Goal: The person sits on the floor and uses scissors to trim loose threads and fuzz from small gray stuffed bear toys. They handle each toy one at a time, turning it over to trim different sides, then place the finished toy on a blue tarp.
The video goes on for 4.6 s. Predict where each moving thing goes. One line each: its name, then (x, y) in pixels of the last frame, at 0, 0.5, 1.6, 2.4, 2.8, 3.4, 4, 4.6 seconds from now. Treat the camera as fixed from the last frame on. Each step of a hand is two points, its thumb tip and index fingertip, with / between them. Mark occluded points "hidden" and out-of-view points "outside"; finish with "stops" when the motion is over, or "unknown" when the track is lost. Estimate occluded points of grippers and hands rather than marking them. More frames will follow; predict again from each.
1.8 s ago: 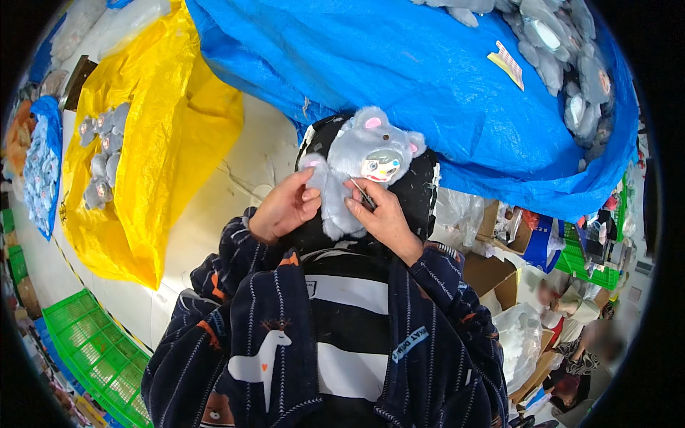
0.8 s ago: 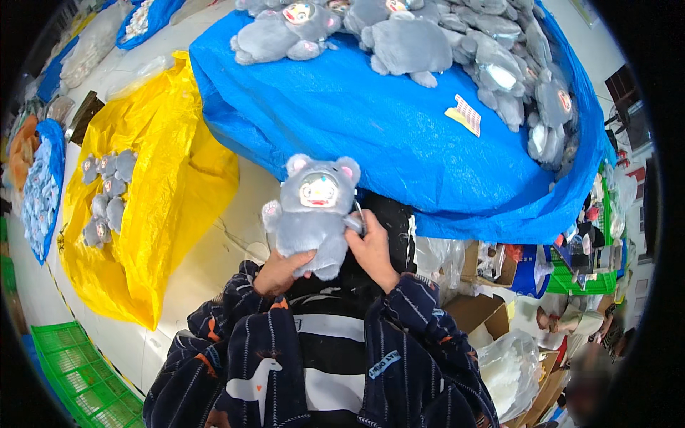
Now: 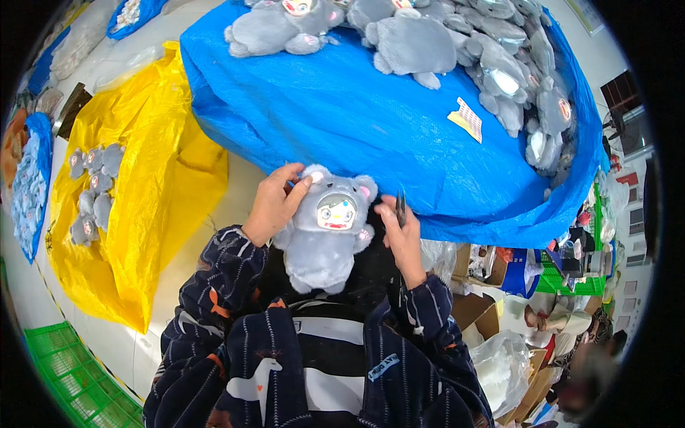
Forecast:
small metal thread scissors: (400, 209) (376, 198) (395, 218) (403, 228) (369, 240) (427, 80) (384, 259) (418, 240)
gray plush bear toy: (326, 230) (312, 237) (324, 237) (337, 230) (300, 235) (98, 188) stops
gray plush bear toy: (413, 46) (413, 46) (413, 46) (413, 46) (413, 46) (414, 46) (327, 228) (356, 264)
left hand: (307, 183)/(301, 174) (266, 180)/(261, 184) (236, 186)/(230, 160) (297, 245)/(298, 218) (271, 233)/(263, 203) (208, 186)/(223, 175) (307, 236)/(313, 204) (325, 271)/(322, 231)
right hand: (379, 209)/(379, 201) (356, 202)/(356, 205) (372, 225)/(365, 219) (377, 227)/(389, 209) (358, 240)/(364, 222) (421, 84)/(430, 77) (376, 255)/(369, 245) (395, 242)/(398, 233)

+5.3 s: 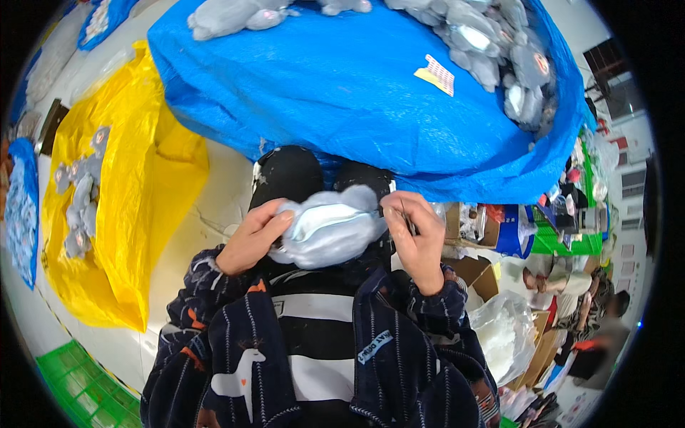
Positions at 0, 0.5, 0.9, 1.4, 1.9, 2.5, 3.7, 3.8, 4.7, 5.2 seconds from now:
small metal thread scissors: (408, 219) (379, 226) (383, 234) (342, 272) (327, 290) (389, 196) (384, 206) (387, 201) (301, 241) (301, 244)
gray plush bear toy: (330, 228) (320, 233) (325, 240) (367, 238) (359, 238) (326, 219) (313, 209) (315, 207) (305, 205) (301, 203)
left hand: (289, 215)/(301, 217) (305, 260)/(299, 209) (313, 262)/(310, 222) (346, 261)/(349, 231) (327, 239)/(335, 240) (287, 201)/(296, 200) (258, 209)/(269, 209) (258, 209)/(258, 197) (268, 204)/(274, 198) (266, 220)/(265, 213)
right hand: (384, 215)/(386, 207) (358, 235)/(359, 230) (363, 250)/(372, 248) (344, 258)/(352, 251) (337, 271)/(330, 262) (376, 201)/(365, 203) (372, 213)/(362, 212) (373, 213)/(365, 210) (299, 250)/(294, 227) (297, 255)/(293, 234)

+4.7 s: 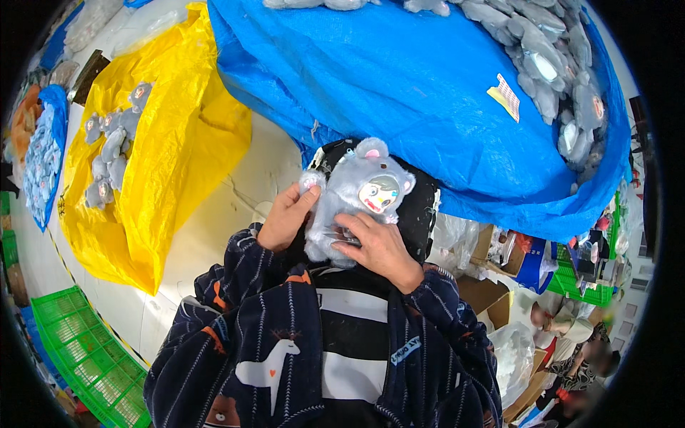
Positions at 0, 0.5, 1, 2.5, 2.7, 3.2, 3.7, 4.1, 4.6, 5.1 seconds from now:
small metal thread scissors: (345, 235) (342, 239) (352, 232) (386, 191) (334, 217) (432, 214) (421, 202) (398, 206) (399, 214) (392, 205)
gray plush bear toy: (356, 200) (353, 198) (357, 197) (362, 209) (365, 201) (360, 204) (339, 195) (336, 184) stops
left hand: (315, 191)/(322, 186) (312, 207)/(311, 199) (321, 200)/(324, 185) (345, 206)/(353, 204) (339, 209)/(348, 204) (326, 196)/(336, 194) (294, 193)/(295, 181) (373, 219)/(372, 205) (374, 212)/(366, 203) (372, 211)/(365, 204)
right hand: (340, 244)/(340, 220) (336, 248)/(337, 227) (339, 246)/(340, 223) (360, 197)/(365, 172) (353, 209)/(344, 198) (419, 213)/(419, 209) (410, 205)/(407, 200) (383, 214)/(380, 206) (394, 223)/(402, 203) (390, 214)/(400, 194)

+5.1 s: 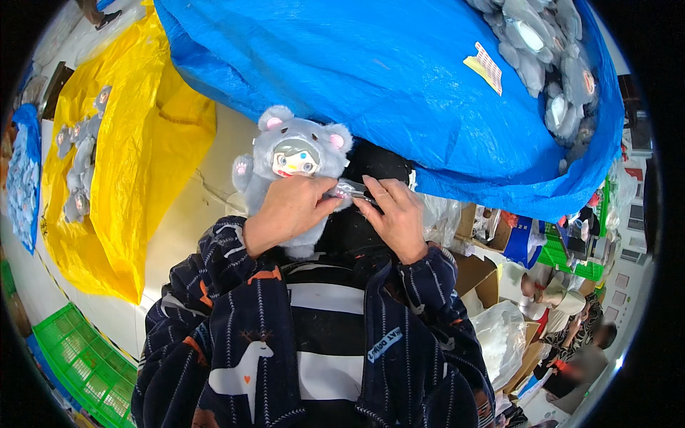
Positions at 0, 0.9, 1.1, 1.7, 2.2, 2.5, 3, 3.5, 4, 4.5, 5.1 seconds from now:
small metal thread scissors: (360, 193) (342, 200) (342, 210) (343, 235) (330, 203) (348, 202) (371, 191) (372, 188) (386, 202) (460, 177) (570, 136)
gray plush bear toy: (292, 173) (294, 173) (294, 173) (295, 180) (299, 145) (285, 162) (291, 150) (293, 158) (206, 109) (81, 162) (81, 162)
gray plush bear toy: (527, 29) (527, 29) (527, 29) (527, 29) (527, 29) (527, 29) (527, 29) (527, 29) (527, 29) (527, 29) (447, 79)
left hand: (338, 201)/(330, 193) (337, 202)/(330, 192) (334, 202)/(332, 182) (293, 241)/(300, 220) (280, 215)/(282, 221) (280, 226)/(288, 236) (285, 219)/(296, 197) (295, 227)/(301, 207) (168, 174)/(180, 148) (248, 161)/(256, 149) (294, 206)/(297, 169)
right hand: (359, 202)/(367, 180) (346, 199)/(348, 181) (411, 160)/(405, 171) (328, 240)/(340, 238) (316, 217)/(311, 217) (332, 215)/(331, 217) (351, 206)/(352, 209) (355, 205)/(350, 203) (379, 200)/(388, 199) (525, 52)/(521, 61) (524, 138)/(523, 131)

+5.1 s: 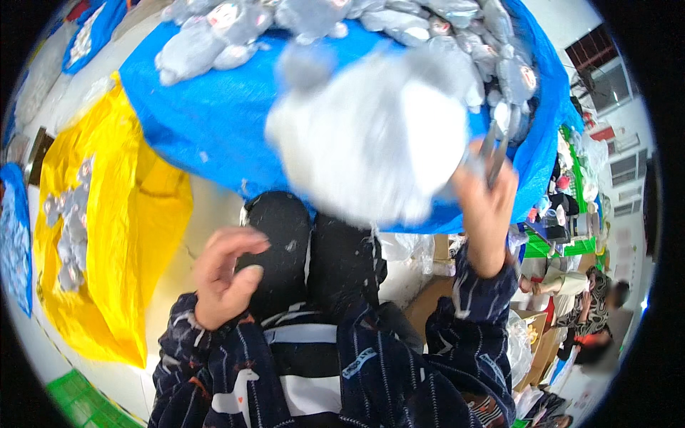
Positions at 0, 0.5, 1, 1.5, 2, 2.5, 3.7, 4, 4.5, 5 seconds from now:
small metal thread scissors: (493, 153) (356, 286) (330, 277) (338, 273) (349, 274) (357, 266) (330, 297) (322, 291) (375, 237) (356, 266)
gray plush bear toy: (369, 139) (324, 269) (330, 269) (331, 273) (332, 274) (332, 257) (340, 263) (341, 263) (344, 277) (328, 276)
left hand: (263, 271)/(260, 241) (305, 282)/(301, 274) (312, 286)/(314, 284) (311, 286)/(316, 280) (315, 289)/(314, 285) (328, 289)/(323, 274) (311, 286)/(316, 265) (314, 288)/(318, 267) (315, 294)/(324, 284) (314, 285)/(313, 263)
right hand: (446, 172)/(447, 164) (337, 290)/(341, 283) (331, 285)/(331, 274) (331, 284)/(333, 281) (337, 282)/(341, 279) (335, 277)/(338, 273) (337, 298)/(326, 278) (338, 291)/(332, 277) (366, 249)/(368, 250) (350, 261)/(354, 251)

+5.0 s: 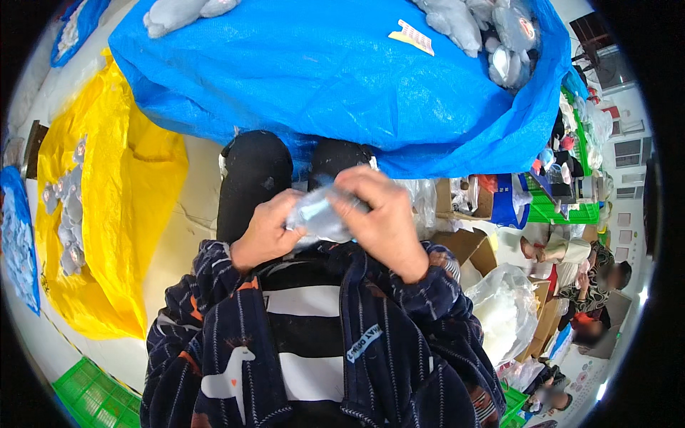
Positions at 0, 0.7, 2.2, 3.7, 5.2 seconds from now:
small metal thread scissors: (351, 198) (410, 183) (374, 213) (336, 187) (321, 186)
gray plush bear toy: (323, 215) (314, 200) (315, 191) (267, 197) (254, 188)
left hand: (309, 225)/(307, 201) (294, 195)/(291, 170) (281, 197)/(280, 184) (270, 220)/(264, 196) (295, 206)/(292, 187)
right hand: (345, 192)/(349, 181) (386, 190)/(384, 197) (355, 217)/(354, 199) (316, 198)/(314, 196) (320, 195)/(325, 180)

